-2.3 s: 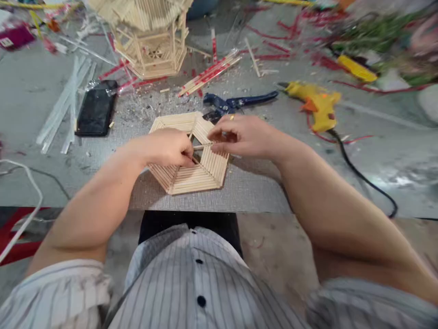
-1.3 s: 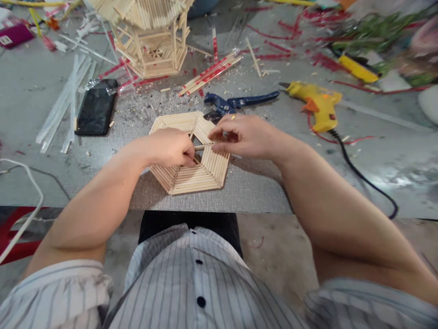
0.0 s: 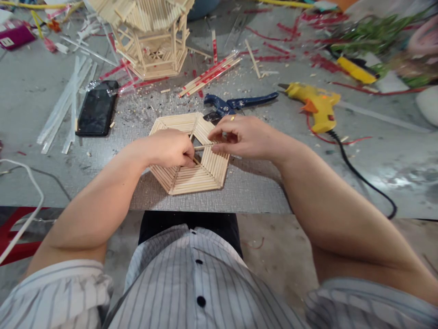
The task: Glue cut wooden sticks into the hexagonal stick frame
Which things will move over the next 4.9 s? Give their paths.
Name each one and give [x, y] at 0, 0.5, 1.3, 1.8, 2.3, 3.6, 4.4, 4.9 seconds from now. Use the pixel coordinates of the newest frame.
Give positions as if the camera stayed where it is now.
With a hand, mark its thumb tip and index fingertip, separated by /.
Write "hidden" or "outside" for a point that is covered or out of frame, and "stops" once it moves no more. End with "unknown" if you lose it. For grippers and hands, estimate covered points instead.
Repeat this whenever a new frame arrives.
left hand: [193, 166]/[187, 167] [193, 166]/[188, 168] [193, 167]/[188, 168] [192, 167]/[187, 168] [195, 136]/[187, 143] [169, 117]/[165, 119] [173, 118]/[170, 117] [171, 119]/[170, 121]
right hand: [211, 150]/[208, 144] [210, 149]/[208, 144] [211, 150]/[208, 144] [210, 149]/[209, 143] [212, 141]/[209, 140] [211, 144]/[208, 142] [241, 73]/[237, 74] unknown

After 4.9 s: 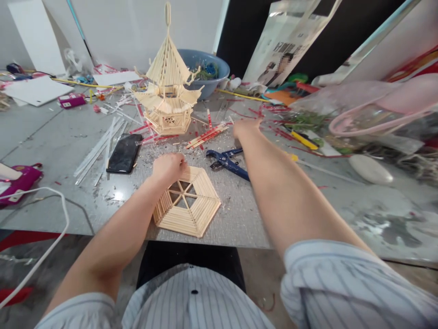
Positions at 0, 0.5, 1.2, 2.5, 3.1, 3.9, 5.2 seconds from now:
hexagonal wooden stick frame: [185, 197] [185, 197] [185, 197] [179, 191] [186, 180] stops
long bare wooden stick: hidden hidden [205, 176] [188, 138] [196, 144] [213, 164] [214, 171]
left hand: [184, 163]/[182, 164] [183, 162]/[183, 164] [204, 179]/[202, 181] [183, 143]/[184, 149] [197, 160]/[194, 159] [196, 179]/[194, 178] [193, 182]/[187, 181]

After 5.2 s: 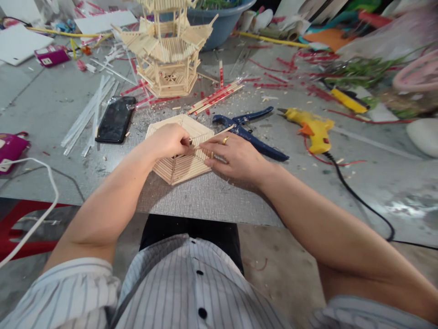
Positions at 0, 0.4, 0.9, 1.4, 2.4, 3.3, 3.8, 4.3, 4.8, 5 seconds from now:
long bare wooden stick: [214, 136] [211, 138] [211, 138] [211, 136] [236, 136] [220, 90] [198, 62] [168, 98] stops
blue-handled cutters: [241, 127] [241, 127] [241, 127] [241, 127] [241, 127] [238, 125] [236, 123] [234, 122] stops
left hand: [191, 154]/[185, 153] [186, 154]/[184, 155] [186, 153]/[182, 155] [187, 151]/[185, 153] [204, 144]/[198, 152] [193, 120]/[192, 132] [180, 105]/[183, 115] [158, 115]/[159, 107] [176, 106]/[175, 106] [176, 107]/[175, 103]
right hand: [205, 160]/[198, 148] [205, 160]/[197, 148] [205, 160]/[198, 148] [211, 150]/[202, 140] [210, 142]/[207, 144] [236, 139]/[250, 134] [233, 134]/[239, 132] [232, 135]/[234, 128] [226, 137]/[226, 130] [226, 137]/[226, 131]

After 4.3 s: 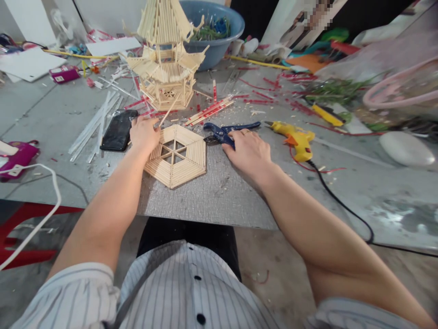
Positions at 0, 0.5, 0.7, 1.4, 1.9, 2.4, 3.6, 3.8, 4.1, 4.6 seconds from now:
long bare wooden stick: [168, 112] [167, 114] [167, 114] [167, 117] [167, 117] [167, 117] [205, 149] [206, 151] [204, 143] [199, 144]
blue-handled cutters: [227, 133] [227, 132] [226, 132] [224, 134] [223, 135] [224, 134] [218, 133] stops
left hand: [158, 127]/[159, 120] [174, 119]/[175, 119] [175, 120]/[174, 116] [185, 157]/[181, 160] [182, 161]/[181, 163] [157, 117]/[157, 121] [192, 160]/[192, 161] [192, 157]/[191, 161] [144, 127]/[143, 126] [110, 140]/[102, 141]
right hand: [225, 145]/[227, 139] [220, 147]/[220, 140] [220, 147]/[220, 141] [220, 149]/[218, 145] [220, 150]/[217, 145] [220, 150]/[217, 144] [215, 151]/[208, 142] [213, 153]/[208, 153] [217, 149]/[211, 146] [217, 150]/[212, 149]

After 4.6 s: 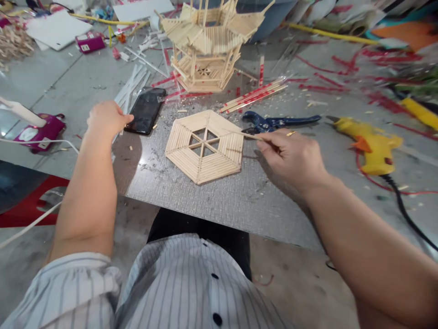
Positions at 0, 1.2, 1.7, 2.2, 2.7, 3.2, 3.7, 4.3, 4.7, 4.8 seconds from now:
long bare wooden stick: [238, 133] [239, 134] [238, 134] [245, 130] [246, 127] [263, 113] [270, 114] [297, 86] [276, 101] [276, 101]
short cut wooden stick: hidden hidden hidden hidden [214, 138] [213, 138] [210, 150] stops
left hand: [132, 119]/[123, 119] [142, 109]/[141, 112] [164, 116]/[156, 116] [166, 118]/[165, 111] [207, 152]/[201, 152] [205, 154]/[201, 155] [205, 152]/[201, 154] [208, 154]/[200, 154] [204, 155]/[199, 154] [203, 155]/[199, 156]
right hand: [259, 142]/[250, 140] [258, 144]/[247, 141] [257, 143]/[247, 141] [260, 140]/[250, 138] [264, 139]/[255, 137] [276, 131]/[270, 113] [297, 120]/[278, 116] [303, 119]/[290, 106] [301, 126]/[279, 119] [302, 126]/[280, 118]

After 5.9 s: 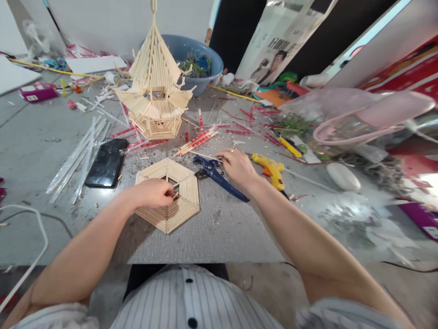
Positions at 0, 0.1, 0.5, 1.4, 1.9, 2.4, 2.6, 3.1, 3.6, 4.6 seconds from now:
long bare wooden stick: [206, 156] [203, 154] hidden hidden hidden [216, 151] [216, 151] [216, 151] [216, 151] hidden
chopsticks in red and clear wrapper: [198, 142] [198, 142] [194, 146] [198, 153] [200, 154] [206, 117] [208, 120] [207, 123] [201, 129] [193, 139]
short cut wooden stick: [175, 194] [175, 193] [175, 193] [174, 193] [174, 192] [174, 191] [174, 190] [173, 189] [170, 182] [159, 154]
left hand: [169, 201]/[168, 204] [169, 200]/[168, 204] [169, 199]/[167, 203] [168, 198]/[167, 203] [169, 197]/[168, 202] [169, 197]/[167, 201] [169, 196]/[167, 201] [169, 195]/[167, 199] [170, 188]/[166, 191] [164, 161]/[161, 169]
right hand: [224, 160]/[212, 159] [219, 154]/[208, 154] [197, 145]/[192, 146] [202, 150]/[198, 151] [203, 154]/[200, 153] [202, 125]/[202, 123] [205, 125]/[206, 122] [203, 125]/[207, 123] [198, 131]/[201, 128] [199, 123]/[191, 130]

